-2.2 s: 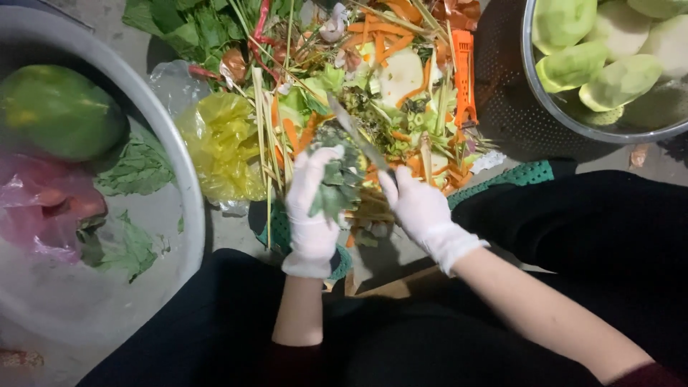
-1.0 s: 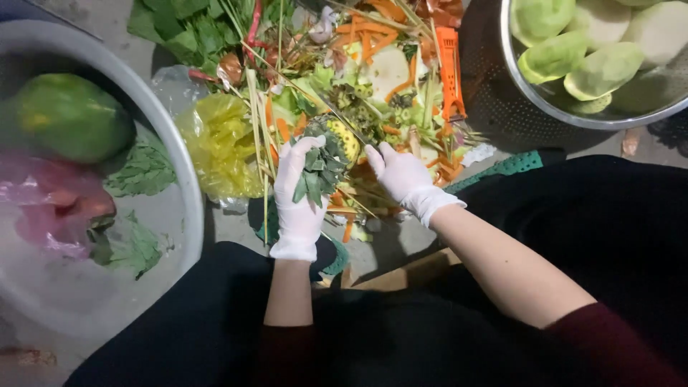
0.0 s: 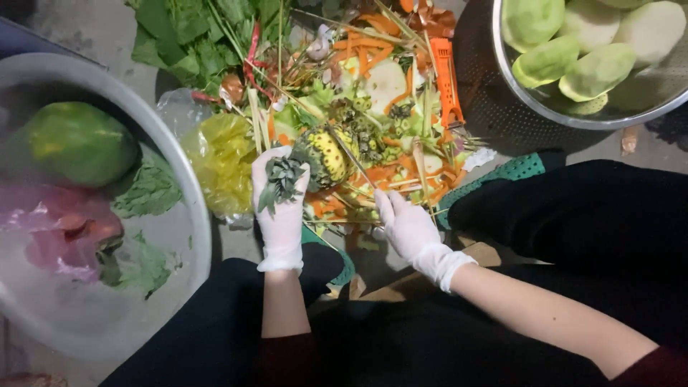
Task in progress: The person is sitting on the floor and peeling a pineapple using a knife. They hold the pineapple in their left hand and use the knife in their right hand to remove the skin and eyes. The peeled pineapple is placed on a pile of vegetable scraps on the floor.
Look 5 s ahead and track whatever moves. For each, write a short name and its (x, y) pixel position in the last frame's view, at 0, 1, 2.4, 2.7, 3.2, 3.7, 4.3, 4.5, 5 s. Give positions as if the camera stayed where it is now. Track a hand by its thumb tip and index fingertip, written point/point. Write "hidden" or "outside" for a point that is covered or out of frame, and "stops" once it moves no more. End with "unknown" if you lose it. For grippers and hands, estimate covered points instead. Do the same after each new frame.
pineapple with leafy crown: (313, 161) (329, 169) (310, 162) (312, 159) (315, 166) (312, 163) (304, 160) stops
kitchen knife: (354, 159) (352, 146) (364, 155) (359, 148) (359, 139) (349, 132) (363, 138) (368, 151) (358, 153)
left hand: (307, 169)/(283, 151) (320, 175)/(303, 157) (293, 169)/(266, 154) (297, 167)/(274, 154) (293, 180)/(270, 159) (291, 169)/(267, 157) (269, 168)/(223, 173) (266, 161)/(241, 174) (273, 169)/(231, 173)
right hand: (373, 197)/(380, 204) (368, 173)/(385, 183) (379, 178)/(387, 182) (373, 170)/(384, 170) (375, 159)/(377, 166) (364, 151)/(374, 162) (379, 152)/(382, 188) (379, 172)/(386, 178) (370, 176)/(383, 185)

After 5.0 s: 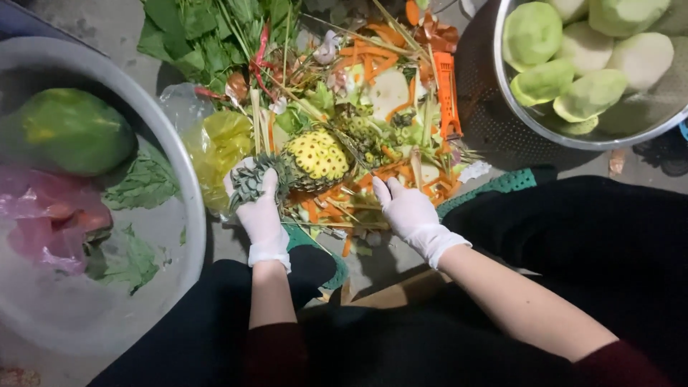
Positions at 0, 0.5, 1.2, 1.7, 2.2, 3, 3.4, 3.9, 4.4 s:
pineapple with leafy crown: (304, 163) (304, 161) (305, 159) (307, 160) (307, 165) (324, 169) (331, 169) (322, 164) (319, 165)
kitchen knife: (358, 158) (358, 133) (356, 148) (364, 135) (359, 149) (328, 144) (374, 133) (349, 169) (372, 155)
left hand: (274, 169)/(231, 171) (270, 167)/(227, 167) (268, 148)/(247, 165) (268, 162)/(258, 185) (313, 194)/(246, 158) (337, 168)/(308, 148) (335, 173)/(308, 156) (324, 168)/(291, 144) (321, 169)/(289, 147)
right hand: (369, 181)/(381, 191) (368, 150)/(373, 161) (367, 179)/(382, 184) (391, 159)/(389, 165) (372, 171)/(381, 183) (348, 174)/(371, 180) (388, 156)/(404, 171) (374, 201)/(396, 206) (383, 178)/(395, 188)

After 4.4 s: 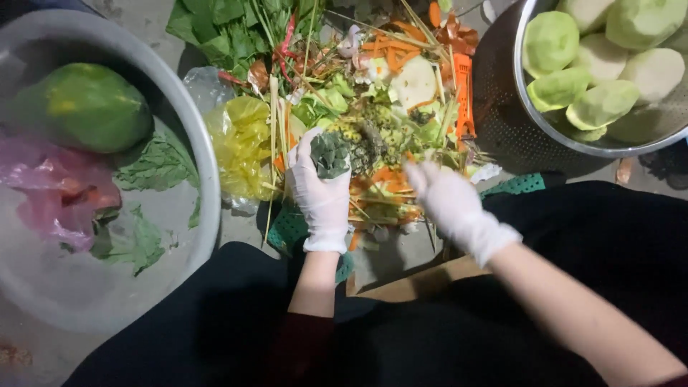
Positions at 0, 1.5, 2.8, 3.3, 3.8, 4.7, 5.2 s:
kitchen knife: (392, 145) (368, 146) (386, 134) (374, 145) (373, 149) (381, 142) (377, 140)
left hand: (343, 154)/(315, 129) (354, 159)/(332, 131) (350, 159)/(327, 130) (344, 158)/(319, 125) (346, 158)/(322, 125) (350, 156)/(329, 124) (342, 167)/(319, 131)
right hand: (403, 167)/(412, 179) (385, 178)/(405, 192) (396, 151)/(406, 158) (391, 171)/(402, 176) (388, 174)/(398, 187) (391, 166)/(399, 176) (391, 161)/(400, 174)

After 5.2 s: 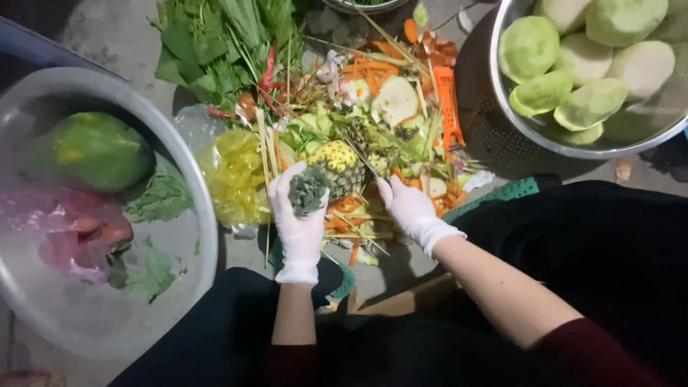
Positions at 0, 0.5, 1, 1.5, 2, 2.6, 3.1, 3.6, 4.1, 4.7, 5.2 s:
pineapple with leafy crown: (327, 175) (317, 178) (315, 181) (313, 183) (316, 177) (323, 170) (319, 172) (325, 177) (325, 178) (324, 177) (322, 171)
kitchen knife: (363, 159) (363, 140) (355, 163) (351, 139) (341, 181) (324, 162) (341, 169) (354, 145) (397, 135) (347, 154) (355, 148)
left hand: (326, 193)/(298, 164) (304, 203)/(266, 178) (315, 198)/(283, 174) (295, 204)/(259, 185) (314, 185)/(271, 180) (317, 177)/(281, 171) (320, 174)/(282, 167) (325, 183)/(286, 174) (320, 184)/(276, 175) (330, 186)/(292, 173) (324, 185)/(286, 171)
right hand: (378, 180)/(390, 189) (380, 155)/(382, 190) (375, 187)/(392, 196) (366, 157)/(374, 162) (363, 212)/(374, 211) (349, 195)/(372, 199) (363, 197)/(387, 200) (379, 164)/(389, 188) (417, 181)/(412, 164) (365, 181)/(386, 188) (374, 182)/(394, 187)

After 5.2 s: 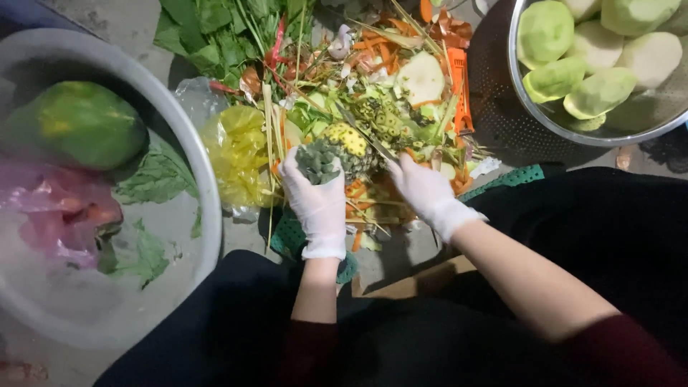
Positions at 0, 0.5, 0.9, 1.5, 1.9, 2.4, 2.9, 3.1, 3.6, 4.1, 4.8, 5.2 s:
pineapple with leafy crown: (338, 153) (343, 155) (343, 159) (324, 156) (322, 156) (316, 165) (327, 168) (328, 167) (329, 169) (322, 165) (328, 164) (329, 165)
kitchen knife: (365, 133) (372, 131) (363, 124) (358, 124) (371, 148) (364, 133) (366, 165) (366, 160) (388, 142) (366, 153) (373, 137) (355, 179)
left hand: (338, 168)/(300, 152) (343, 167)/(306, 153) (343, 170)/(306, 154) (309, 167)/(265, 156) (301, 164)/(252, 154) (296, 178)/(249, 167) (315, 183)/(276, 167) (318, 183)/(279, 166) (312, 185)/(272, 166) (304, 180)/(265, 162) (317, 182)/(280, 157) (322, 180)/(282, 153)
right hand: (385, 168)/(403, 175) (381, 153)/(392, 157) (378, 144)/(387, 155) (380, 142)/(381, 154) (385, 173)/(392, 181) (385, 145)/(386, 175) (387, 194)/(403, 202) (388, 191)/(403, 197) (392, 162)/(400, 168) (386, 182)/(398, 193) (387, 159)/(400, 169) (380, 208)/(400, 212)

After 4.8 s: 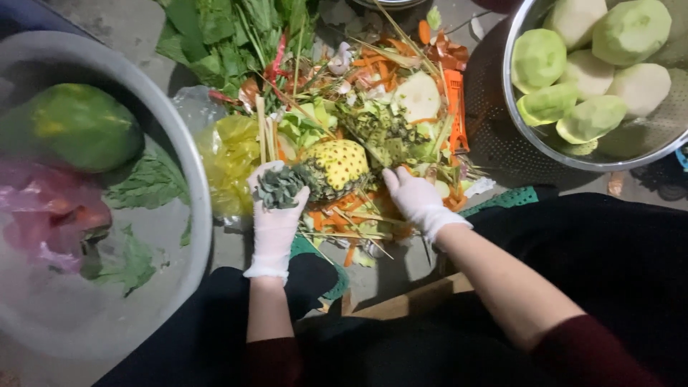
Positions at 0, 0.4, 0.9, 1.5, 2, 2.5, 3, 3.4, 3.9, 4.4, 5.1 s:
pineapple with leafy crown: (323, 173) (323, 174) (344, 176) (331, 169) (333, 171) (330, 171) (327, 167) (341, 168) (345, 167) (336, 168) (329, 167)
kitchen knife: (369, 149) (348, 190) (370, 142) (358, 174) (380, 153) (362, 189) (357, 168) (389, 174) (368, 158) (378, 151) (361, 149)
left hand: (310, 192)/(274, 165) (315, 190)/(276, 161) (340, 188)/(323, 168) (328, 178)/(290, 155) (328, 182)/(291, 160) (334, 162)/(301, 168) (349, 162)/(327, 171) (349, 160)/(328, 165) (348, 161)/(326, 164) (330, 169)/(308, 173) (332, 174)/(309, 177)
right hand: (382, 171)/(395, 181) (373, 220)/(393, 225) (382, 173)/(404, 182) (383, 209)/(397, 215) (397, 173)/(412, 184) (383, 225)/(395, 233) (383, 201)/(397, 200) (406, 203)/(419, 209) (381, 193)/(393, 201) (392, 175)/(394, 178) (381, 182)/(392, 190)

